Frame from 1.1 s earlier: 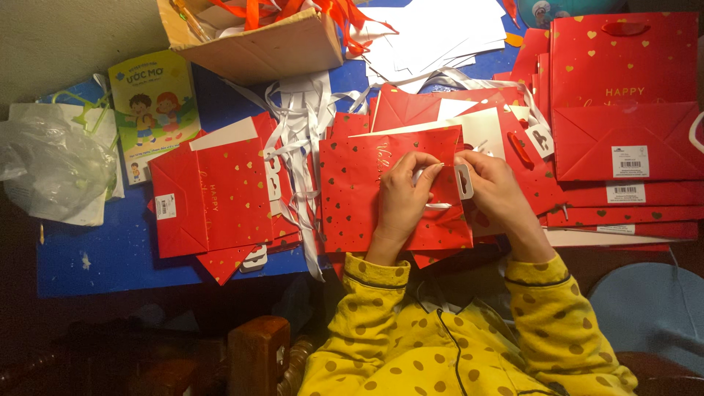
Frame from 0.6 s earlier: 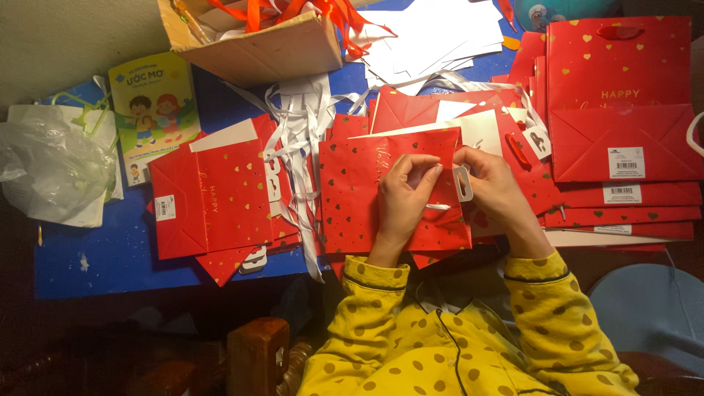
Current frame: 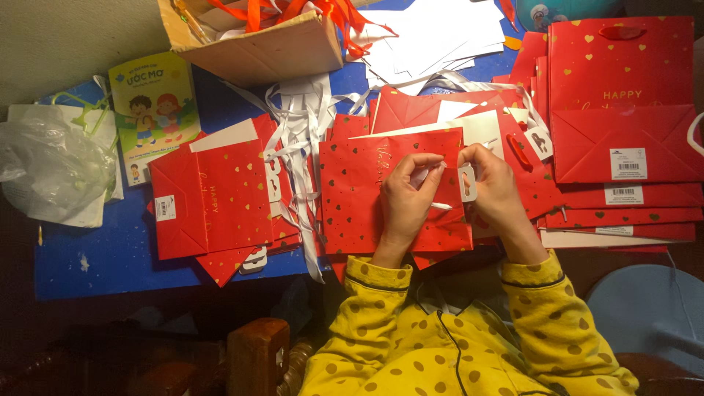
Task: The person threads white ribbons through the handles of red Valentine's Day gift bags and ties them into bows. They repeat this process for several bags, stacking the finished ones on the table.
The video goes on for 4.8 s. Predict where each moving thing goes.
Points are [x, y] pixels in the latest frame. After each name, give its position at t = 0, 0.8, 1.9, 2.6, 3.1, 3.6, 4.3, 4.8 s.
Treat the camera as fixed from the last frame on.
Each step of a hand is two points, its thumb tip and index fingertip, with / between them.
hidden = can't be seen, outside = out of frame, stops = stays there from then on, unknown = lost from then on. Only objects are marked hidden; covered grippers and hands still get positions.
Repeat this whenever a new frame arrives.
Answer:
red Valentine's gift bag with gold hearts: [394, 192] [394, 192] [392, 192] [393, 193] [393, 192] [392, 194] [387, 201] [396, 207]
white ribbon handle: [453, 168] [471, 163] [476, 164] [480, 166] [481, 169] [495, 170] [457, 183] [440, 208]
left hand: [441, 167]/[438, 159] [442, 172]/[439, 158] [434, 179]/[433, 154] [435, 180]/[435, 155] [440, 183]/[436, 156] [465, 196]/[437, 155] [429, 199]/[426, 173] [434, 234]/[439, 211]
right hand: [455, 170]/[457, 165] [464, 157]/[462, 156] [460, 167]/[462, 159] [467, 157]/[467, 153] [464, 159]/[465, 160] [479, 155]/[478, 155] [477, 198]/[466, 194] [437, 227]/[429, 232]

